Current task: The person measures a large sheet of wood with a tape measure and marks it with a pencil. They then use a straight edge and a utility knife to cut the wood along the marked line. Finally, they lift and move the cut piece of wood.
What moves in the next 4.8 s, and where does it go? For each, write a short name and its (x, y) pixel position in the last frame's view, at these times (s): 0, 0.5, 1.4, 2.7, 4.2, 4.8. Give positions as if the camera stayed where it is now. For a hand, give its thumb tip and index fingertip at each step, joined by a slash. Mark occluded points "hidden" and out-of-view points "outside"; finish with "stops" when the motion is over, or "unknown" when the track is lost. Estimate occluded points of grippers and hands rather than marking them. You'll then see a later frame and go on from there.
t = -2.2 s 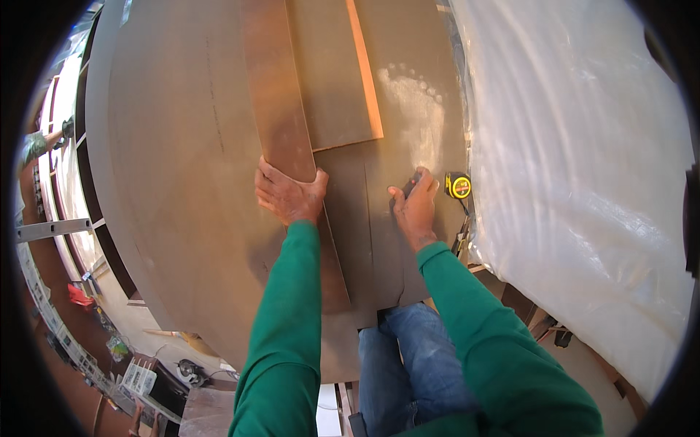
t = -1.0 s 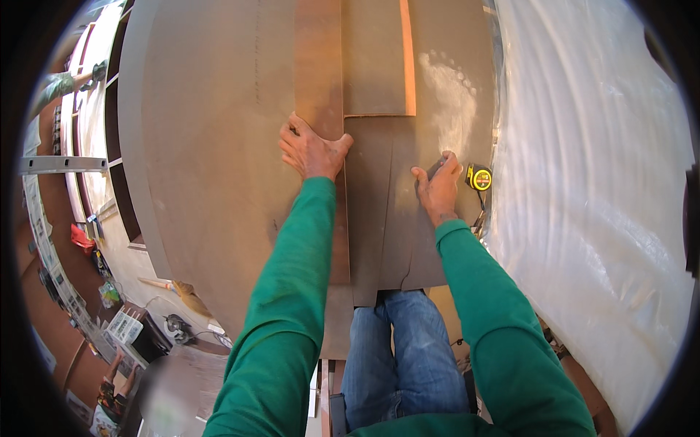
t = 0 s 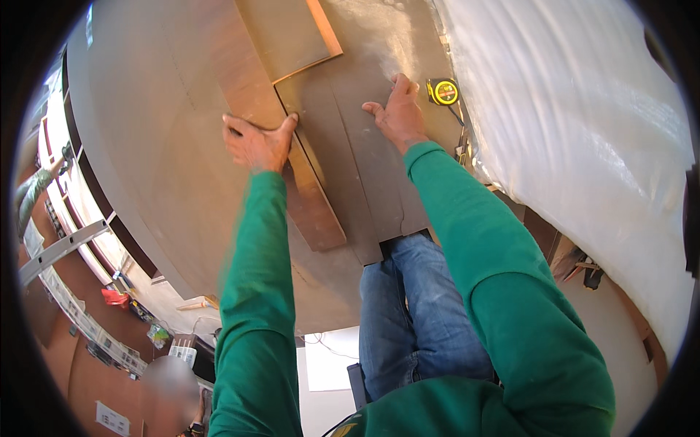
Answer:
long brown wooden straight edge: (252, 96) (254, 92) (253, 90) (250, 88) (237, 31) (230, 34)
yellow pencil: hidden hidden hidden hidden (331, 21) (351, 31)
left hand: (292, 122)/(226, 118) (305, 140)/(242, 138) (306, 141)/(244, 139) (305, 147)/(247, 146) (235, 24)/(205, 27) (229, 27)/(202, 28)
right hand: (368, 103)/(396, 80) (370, 103)/(397, 77) (311, 51)/(347, 24) (315, 54)/(350, 31) (330, 61)/(362, 32) (364, 63)/(374, 47)

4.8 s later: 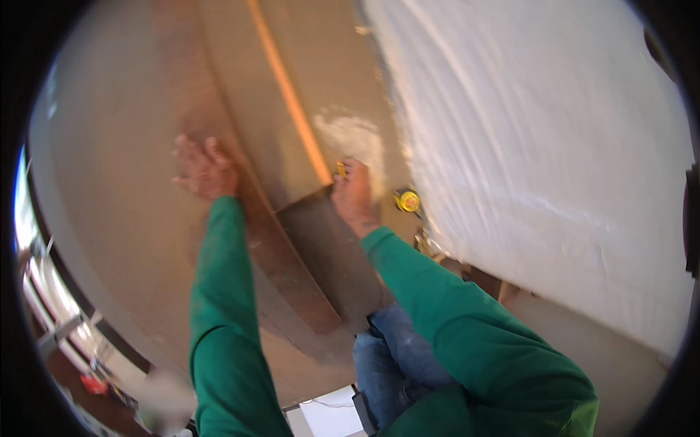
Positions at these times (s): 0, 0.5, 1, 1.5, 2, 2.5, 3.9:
long brown wooden straight edge: (214, 147) (215, 148) (225, 144) (220, 135) (214, 130) stops
utility knife: hidden (419, 238) (366, 214) (264, 69) (232, 51) (224, 47) (214, 36)
left hand: (213, 139)/(183, 136) (209, 139)/(180, 136) (210, 149)/(187, 146) (214, 154)/(191, 151) stops
right hand: (339, 180)/(346, 165) (406, 249)/(425, 242) (356, 229)/(361, 224) (261, 80)/(267, 96) (230, 57)/(242, 70) (220, 51)/(234, 62) (220, 67)/(219, 68)

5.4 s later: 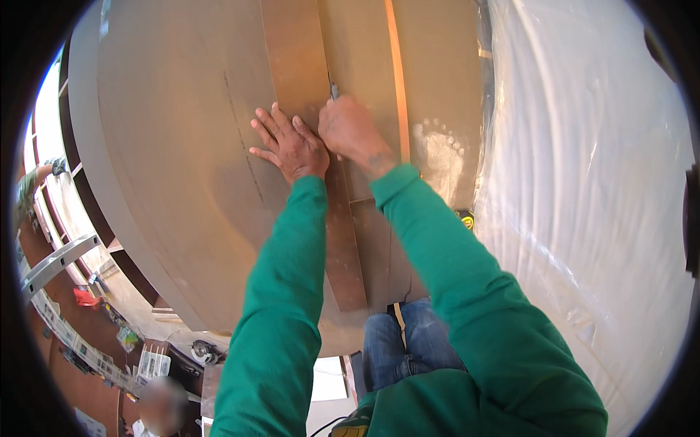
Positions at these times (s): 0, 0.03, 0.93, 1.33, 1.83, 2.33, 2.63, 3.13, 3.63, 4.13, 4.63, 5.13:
long brown wooden straight edge: (307, 115) (308, 114) (312, 127) (312, 121) (302, 96) (301, 92) (300, 89) (304, 102) (304, 108) (305, 108) (302, 104) (298, 100)
utility knife: (335, 94) (337, 103) (354, 215) (366, 246) (334, 14) outside outside (318, 5) (342, 161) (368, 203) outside outside
right hand: (319, 114)/(326, 127) (320, 123)/(330, 134) (350, 227)/(360, 231) (361, 255)/(372, 259) (330, 24)/(342, 39) (316, 6)/(328, 18) (313, 5)/(322, 19) (324, 51)/(320, 51) (336, 175)/(347, 182) (363, 215)/(372, 224) (319, 6)/(327, 22) (308, 21)/(312, 28)

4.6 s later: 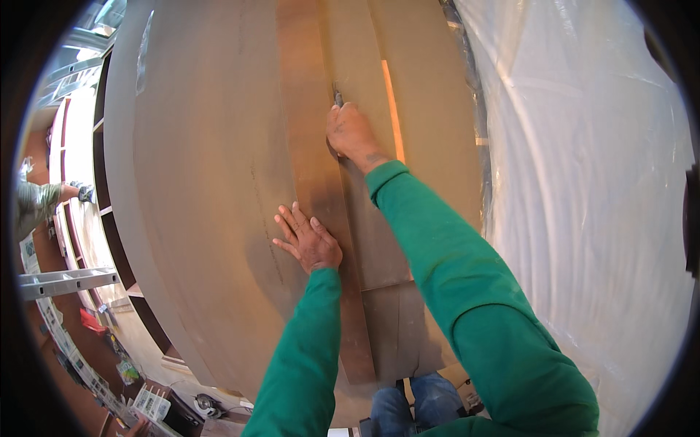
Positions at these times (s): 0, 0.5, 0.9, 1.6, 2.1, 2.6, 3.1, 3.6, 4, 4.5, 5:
long brown wooden straight edge: (320, 200) (317, 197) (323, 202) (321, 202) (319, 200) (318, 200) (317, 202) (312, 209) (307, 216) (301, 240) (287, 299)
utility knife: (338, 101) (328, 98) (338, 124) (378, 204) (402, 257) (411, 258) (425, 251) (448, 214) (449, 277) (434, 383) (438, 371)
large brown wood sheet: (235, 164) (235, 164) (235, 164) (235, 164) (237, 167) (236, 171) (236, 173) (230, 194) stops
right hand: (333, 108)/(341, 122) (324, 123)/(328, 129) (332, 163)/(338, 170) (366, 334)/(374, 331) (400, 261)/(412, 256) (402, 263)/(409, 260) (414, 254)/(417, 255) (441, 224)/(457, 221) (438, 284)/(448, 283) (426, 388)/(432, 387) (431, 374)/(437, 371)

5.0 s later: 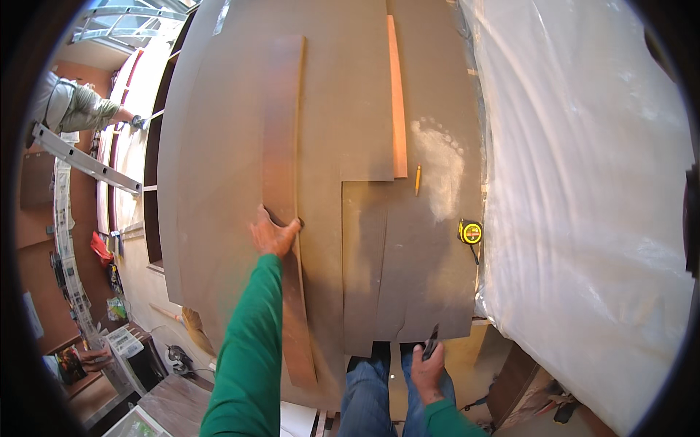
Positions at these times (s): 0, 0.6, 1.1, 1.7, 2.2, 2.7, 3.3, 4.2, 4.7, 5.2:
long brown wooden straight edge: (281, 202) (324, 246) (342, 172) (431, 184) (456, 151) (457, 157) (440, 154) stops
utility knife: (431, 344) (419, 347) (363, 314) (497, 262) (499, 218) (486, 216) (473, 212) (425, 205) (422, 183) (402, 174)
large brown wood sheet: (252, 109) (252, 109) (252, 109) (252, 109) (252, 109) (252, 109) (278, 155) (270, 159) (274, 162) (260, 166)
left hand: (298, 223)/(261, 207) (333, 323)/(303, 291) (381, 155)/(340, 123) (433, 137)/(423, 145) (464, 123)/(454, 131) (442, 156)/(428, 154) (344, 295)/(309, 274) (319, 353)/(298, 333) (350, 371)/(328, 354) (346, 361)/(315, 346)
right hand: (421, 346)/(430, 345) (399, 345)/(397, 340) (344, 324)/(354, 313) (475, 264)/(478, 247) (488, 217)/(493, 208) (472, 216)/(474, 214) (462, 214)/(468, 215) (410, 205)/(414, 202) (410, 190)/(420, 184) (393, 183)/(405, 181)

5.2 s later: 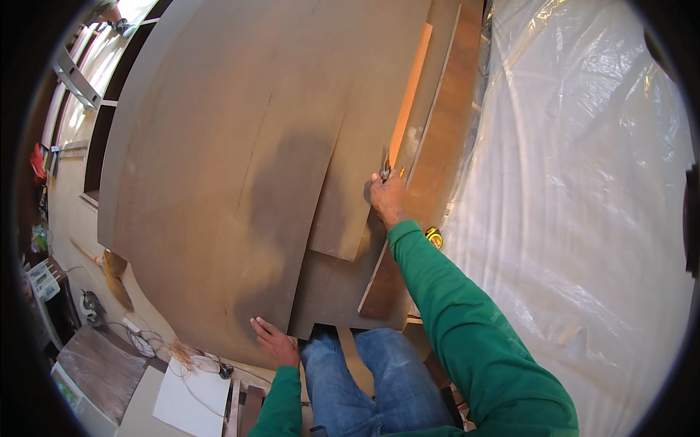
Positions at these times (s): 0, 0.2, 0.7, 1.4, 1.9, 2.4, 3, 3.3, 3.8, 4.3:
long brown wooden straight edge: (436, 164) (436, 164) (436, 164) (444, 178) (470, 189) (339, 196) (322, 197) (330, 135) (330, 82) (330, 83)
utility knife: (385, 169) (386, 169) (444, 223) (399, 246) (429, 284) (432, 336) (438, 300) (462, 215) (470, 141) (461, 145)
large brown wood sheet: (262, 115) (262, 111) (261, 100) stops
left hand: (283, 338)/(257, 318) (279, 339)/(256, 318) (281, 335)/(256, 313) (355, 265)/(347, 255) (456, 161)/(432, 174) (327, 164)/(317, 177) (258, 158)/(264, 180) (273, 111)/(280, 126) (321, 96)/(288, 100) (331, 100)/(278, 98)
right hand: (374, 175)/(385, 177) (374, 176)/(384, 178) (427, 219)/(439, 226) (376, 258)/(427, 247) (396, 300)/(443, 279) (413, 333)/(437, 319) (430, 287)/(427, 287) (450, 204)/(449, 206) (458, 130)/(453, 138) (453, 134)/(448, 140)

